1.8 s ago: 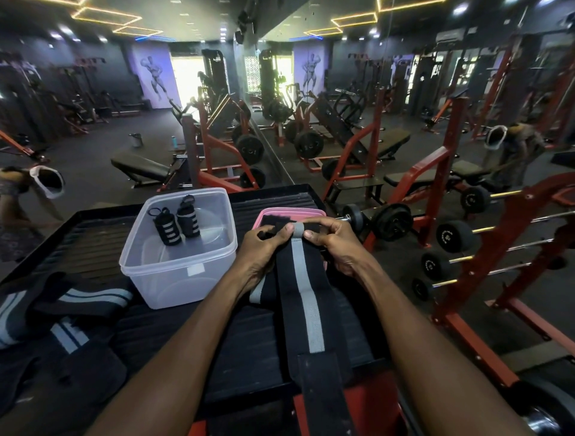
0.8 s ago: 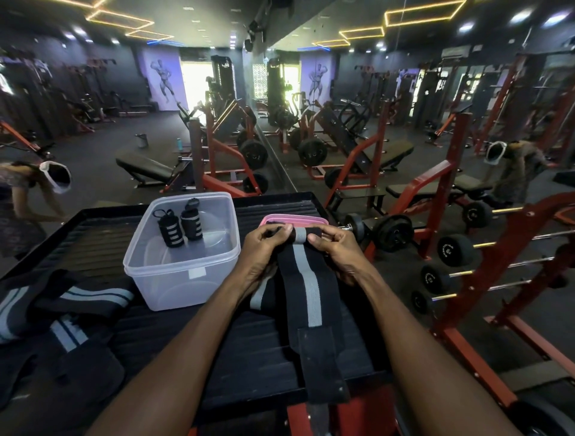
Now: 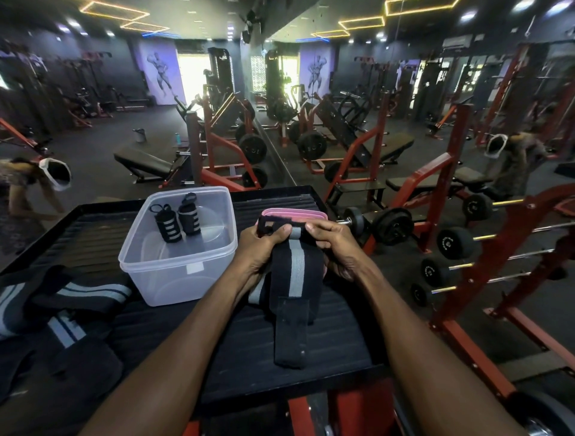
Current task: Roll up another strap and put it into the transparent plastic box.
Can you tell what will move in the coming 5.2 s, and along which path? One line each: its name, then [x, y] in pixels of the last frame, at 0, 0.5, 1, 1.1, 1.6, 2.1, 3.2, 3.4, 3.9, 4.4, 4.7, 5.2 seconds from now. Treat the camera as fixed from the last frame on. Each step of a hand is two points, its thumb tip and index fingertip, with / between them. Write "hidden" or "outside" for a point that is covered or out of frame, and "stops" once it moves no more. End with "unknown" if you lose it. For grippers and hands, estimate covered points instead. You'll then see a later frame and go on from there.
black strap with single grey stripe: [296, 268] [296, 264] [296, 262] [295, 259] [289, 255] [293, 256] [296, 240] [299, 235] [297, 231] [296, 231] [298, 229] [300, 228]
left hand: [293, 230]/[290, 226] [295, 227]/[290, 227] [295, 226]/[293, 229] [294, 227]/[292, 224] [286, 227]/[288, 214] [291, 230]/[293, 215] [293, 235]/[291, 219] stops
right hand: [305, 228]/[299, 228] [303, 237]/[298, 228] [302, 235]/[298, 228] [304, 225]/[300, 230] [310, 215]/[294, 223] [303, 217]/[295, 220] [304, 217]/[296, 223] [307, 221]/[301, 220] [304, 227]/[302, 217] [302, 222]/[299, 223] [301, 234]/[299, 219] [309, 218]/[305, 218]

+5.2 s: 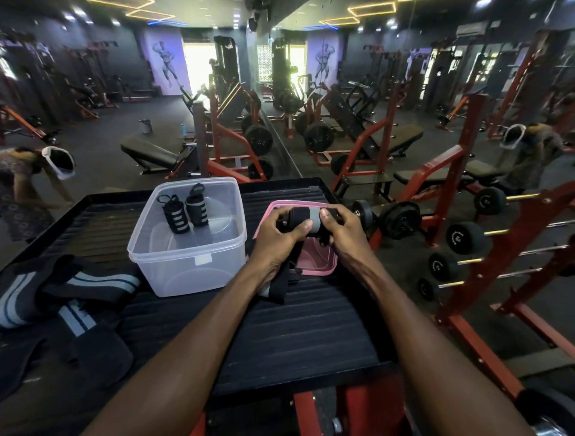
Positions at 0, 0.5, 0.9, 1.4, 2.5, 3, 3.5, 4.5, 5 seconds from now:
black strap with single grey stripe: [311, 220] [309, 219] [309, 218] [312, 217] [321, 250] [326, 254] stops
black strap with single grey stripe: [277, 282] [277, 282] [277, 282] [277, 282] [298, 226] [281, 249] [302, 247] [304, 222] [296, 263]
left hand: [312, 222]/[303, 213] [313, 220]/[305, 210] [310, 222]/[303, 211] [303, 220]/[290, 200] [282, 211]/[293, 194] [272, 211]/[282, 191] [292, 210]/[293, 192] [281, 214]/[285, 224] [290, 250]/[296, 249]
right hand: [320, 211]/[315, 211] [314, 211]/[309, 213] [309, 219]/[307, 216] [314, 217]/[316, 213] [317, 228]/[332, 219] [330, 213]/[328, 211] [332, 214]/[328, 209] [325, 178]/[327, 122] [299, 165]/[305, 157]

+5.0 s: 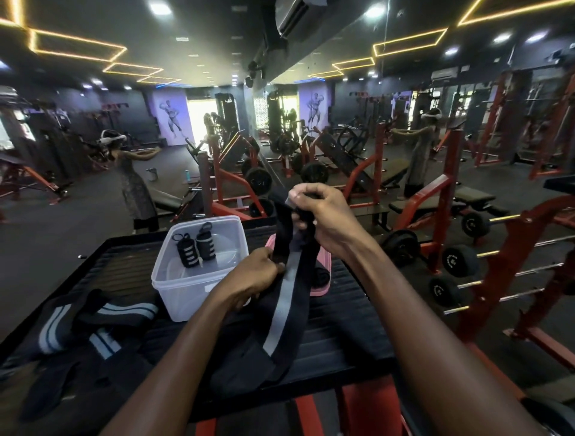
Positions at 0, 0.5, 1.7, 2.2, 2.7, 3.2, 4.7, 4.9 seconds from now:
black strap with single grey stripe: [289, 279] [311, 297] [285, 291] [302, 296] [296, 307] stops
left hand: [286, 271]/[290, 270] [309, 291]/[304, 294] [291, 250]/[294, 261] [290, 237]/[294, 244] [292, 238]/[297, 244] [280, 238]/[283, 239] [285, 243]/[285, 236] [285, 239]/[286, 236]
right hand: [288, 202]/[293, 196] [287, 232]/[301, 247] [296, 224]/[295, 224] [295, 212]/[294, 210] [288, 239]/[288, 237] [288, 239]/[289, 237] [289, 236]/[288, 236] [290, 240]/[288, 232]

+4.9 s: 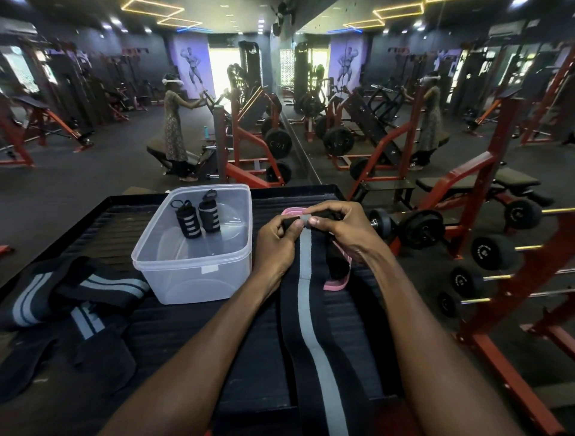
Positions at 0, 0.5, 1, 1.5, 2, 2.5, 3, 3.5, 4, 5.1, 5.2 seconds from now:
black strap with single grey stripe: [306, 304] [303, 300] [299, 298] [300, 297] [299, 293] [303, 289] [303, 287] [305, 286] [307, 285] [299, 280] [306, 276]
left hand: [300, 220]/[303, 217] [290, 219]/[294, 217] [291, 219]/[297, 213] [293, 219]/[298, 214] [289, 217]/[294, 215] [283, 211]/[290, 213] [282, 211]/[288, 214] [291, 212]/[291, 209] [295, 208]/[296, 213] [292, 217]/[297, 211] [297, 215]/[301, 214]
right hand: [307, 222]/[305, 213] [309, 215]/[301, 214] [307, 214]/[298, 214] [306, 214]/[303, 214] [307, 209]/[304, 215] [306, 208]/[299, 207] [309, 210]/[299, 207] [310, 213]/[303, 207] stops

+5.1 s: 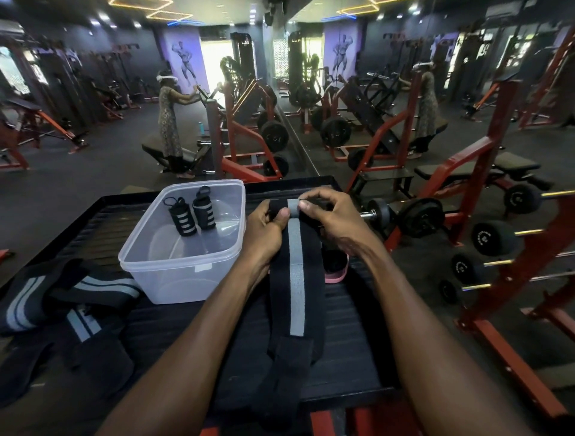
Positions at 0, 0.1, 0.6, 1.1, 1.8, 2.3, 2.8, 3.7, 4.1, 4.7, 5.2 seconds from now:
black strap with single grey stripe: [296, 274] [304, 270] [305, 263] [307, 255] [305, 250] [303, 242] [300, 230] [298, 221] [294, 217] [291, 210] [296, 212]
right hand: [302, 204]/[300, 202] [303, 208]/[301, 201] [300, 210]/[298, 202] [300, 216]/[299, 202] [300, 213]/[298, 200] [301, 217]/[298, 200] [302, 212]/[300, 195] [297, 209]/[297, 201] [296, 203]/[296, 204] [296, 214]/[296, 200] [300, 214]/[298, 200]

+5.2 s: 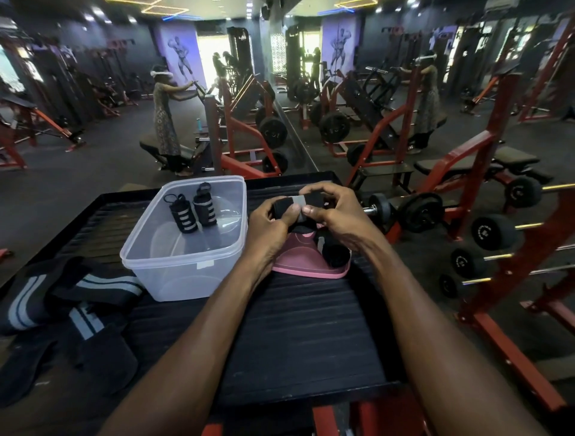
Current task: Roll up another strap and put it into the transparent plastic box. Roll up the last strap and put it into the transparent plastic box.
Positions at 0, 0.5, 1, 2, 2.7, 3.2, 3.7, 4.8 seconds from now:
black strap with single grey stripe: [335, 253] [335, 253] [335, 253] [335, 253] [335, 253] [335, 253] [334, 247] [213, 195]
black strap with single grey stripe: [299, 208] [300, 206] [298, 201] [165, 207] [151, 225] [146, 230] stops
left hand: [297, 208]/[292, 199] [298, 219]/[291, 191] [302, 212]/[291, 181] [157, 213]/[164, 209] [152, 221]/[161, 222] [158, 195]/[162, 192] [235, 191]/[243, 195] [162, 190]/[169, 192]
right hand: [302, 210]/[301, 195] [301, 208]/[301, 193] [306, 200]/[305, 190] [171, 222]/[187, 209] [166, 226]/[173, 221] [186, 202]/[189, 201] [302, 236]/[311, 228] [198, 201]/[209, 179]

